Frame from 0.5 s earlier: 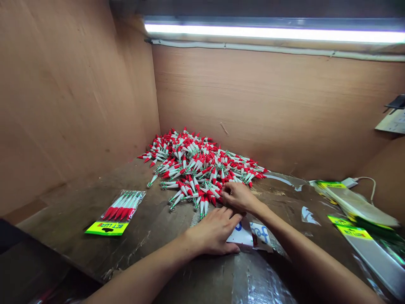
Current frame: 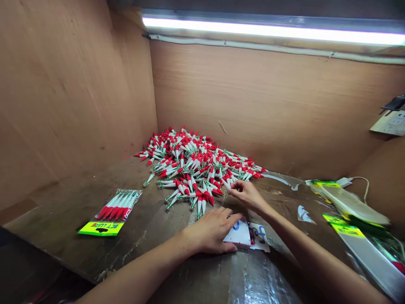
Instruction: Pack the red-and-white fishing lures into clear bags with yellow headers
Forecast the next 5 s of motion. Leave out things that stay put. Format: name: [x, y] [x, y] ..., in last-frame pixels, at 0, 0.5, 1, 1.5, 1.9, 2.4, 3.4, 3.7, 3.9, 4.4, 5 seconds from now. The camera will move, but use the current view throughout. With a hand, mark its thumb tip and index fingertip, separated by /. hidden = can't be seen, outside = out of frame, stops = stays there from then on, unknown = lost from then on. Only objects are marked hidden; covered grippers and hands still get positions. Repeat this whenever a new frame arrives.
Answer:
red-and-white fishing lure: [228, 187] [255, 224] hidden hidden hidden hidden hidden hidden hidden hidden hidden
red-and-white fishing lure: hidden hidden hidden [204, 171] [250, 188] [258, 221] hidden hidden hidden hidden hidden
red-and-white fishing lure: hidden hidden hidden hidden hidden hidden hidden [218, 176] [248, 194] [267, 218] [253, 215]
left hand: [238, 252]/[245, 218] [238, 253]/[242, 211] [240, 254]/[242, 210] [241, 256]/[241, 215] [238, 254]/[243, 211] [239, 252]/[244, 210] [240, 257]/[243, 215] [239, 255]/[241, 210] [234, 253]/[239, 212] [236, 249]/[246, 209] [238, 249]/[245, 210]
right hand: [228, 188]/[230, 191] [262, 227]/[259, 228] [230, 194]/[231, 198] [213, 176]/[209, 177] [261, 193]/[258, 189] [268, 223]/[267, 225] [193, 192]/[197, 192] [218, 177]/[216, 182] [255, 202]/[253, 203] [281, 223]/[277, 224] [254, 216]/[252, 216]

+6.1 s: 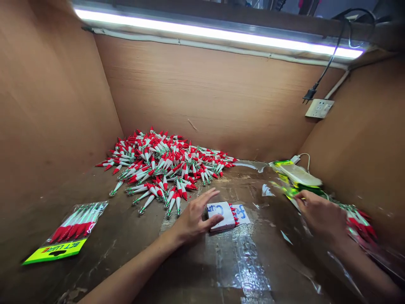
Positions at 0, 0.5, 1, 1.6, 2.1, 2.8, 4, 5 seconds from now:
white card sleeve with blue lettering: [227, 216] [227, 216] [227, 216] [216, 217] [240, 225] [241, 224] [251, 220] [253, 219]
clear bag with yellow header: [304, 207] [256, 183] [196, 228] [191, 207] [192, 219] [193, 243] [210, 228] [212, 229]
left hand: [222, 220]/[220, 193] [204, 193]/[219, 194] [215, 213]/[213, 219] [203, 195]/[198, 209] [202, 204]/[197, 214] [206, 228]/[197, 230] [220, 214]/[210, 221] [223, 213]/[211, 224]
right hand: [297, 196]/[298, 198] [258, 202]/[251, 200] [235, 201]/[231, 188] [216, 224]/[214, 199] [240, 248]/[237, 230] [259, 234]/[240, 206] [275, 230]/[252, 200] [278, 229]/[255, 199]

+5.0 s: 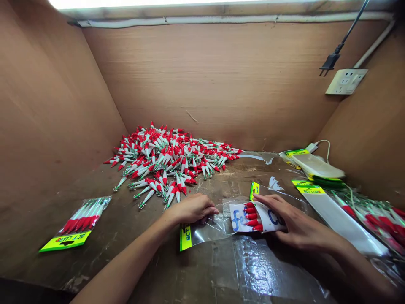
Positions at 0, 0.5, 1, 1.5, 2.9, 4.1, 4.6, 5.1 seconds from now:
white card sleeve with blue lettering: [256, 217] [250, 223] [255, 221] [254, 227] [252, 231] [221, 185] [203, 202] [250, 154]
clear bag with yellow header: [204, 230] [207, 223] [207, 222] [209, 226] [208, 228] [211, 198] [198, 220] [205, 229]
left hand: [220, 211]/[208, 221] [224, 214]/[223, 208] [230, 223]/[231, 208] [227, 212]/[226, 208] [243, 236]/[240, 235] [226, 216]/[228, 181] [195, 213]/[226, 195] [206, 197]/[226, 187]
right hand: [282, 231]/[255, 197] [274, 238]/[249, 202] [281, 235]/[255, 200] [277, 242]/[253, 204] [261, 250]/[246, 206] [231, 197]/[238, 152] [210, 186]/[207, 179] [256, 144]/[256, 139]

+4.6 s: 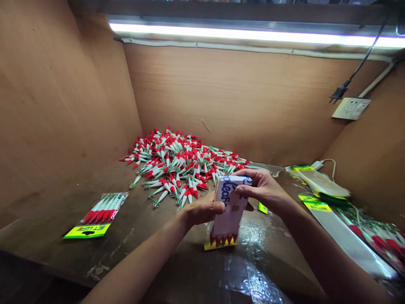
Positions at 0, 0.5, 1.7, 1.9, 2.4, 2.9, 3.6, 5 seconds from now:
white card sleeve with blue lettering: [229, 203] [265, 165] [298, 196] stops
clear bag with yellow header: [224, 218] [224, 229] [239, 220] [238, 222] [233, 229] [236, 228] [236, 236] [235, 230]
left hand: [226, 210]/[247, 199] [227, 200]/[242, 193] [246, 212]/[242, 202] [245, 201]/[244, 204] [242, 204]/[241, 203] [252, 219]/[245, 217] [241, 202]/[243, 208] [236, 195]/[236, 193]
right hand: [238, 188]/[231, 182] [273, 156]/[271, 152] [253, 197]/[248, 198] [250, 199]/[245, 202] [247, 200]/[248, 208] [252, 199]/[256, 208] [238, 200]/[231, 194] [239, 203]/[240, 208]

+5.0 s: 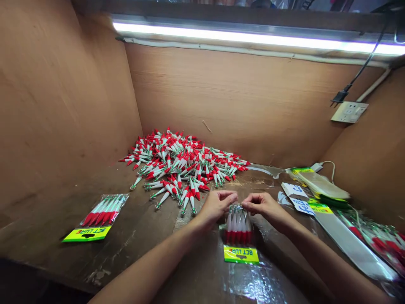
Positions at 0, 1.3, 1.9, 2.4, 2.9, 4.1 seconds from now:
white card sleeve with blue lettering: [298, 198] [298, 198] [298, 198] [298, 198] [298, 198] [238, 216]
clear bag with yellow header: [239, 232] [234, 251] [231, 252] [230, 254] [236, 253] [105, 197]
left hand: [240, 197]/[239, 195] [238, 235]/[244, 221] [225, 231]/[235, 228] [221, 237]/[229, 234] [249, 289]/[251, 226] [220, 227]/[232, 202]
right hand: [242, 204]/[243, 209] [257, 235]/[244, 231] [264, 249]/[249, 241] [263, 256]/[243, 241] [266, 259]/[246, 242] [233, 158]/[230, 158]

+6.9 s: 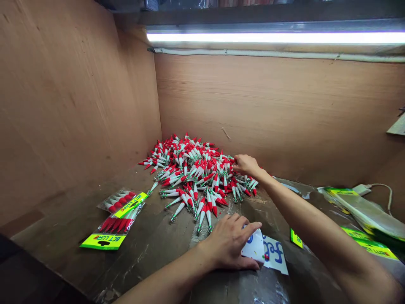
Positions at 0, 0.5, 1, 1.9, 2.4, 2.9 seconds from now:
red-and-white fishing lure: [233, 163] [265, 181] [270, 233] [266, 249] stops
red-and-white fishing lure: hidden hidden hidden [249, 164] [253, 160] [277, 232]
left hand: [263, 273]/[262, 224] [263, 273]/[262, 224] [261, 264]/[260, 216] [265, 269]/[258, 213] [264, 271]/[259, 214] [250, 265]/[249, 212]
right hand: [234, 168]/[235, 167] [268, 181]/[265, 176] [280, 238]/[276, 236] [253, 166]/[253, 167] [252, 164]/[252, 168] [289, 236]/[287, 238]

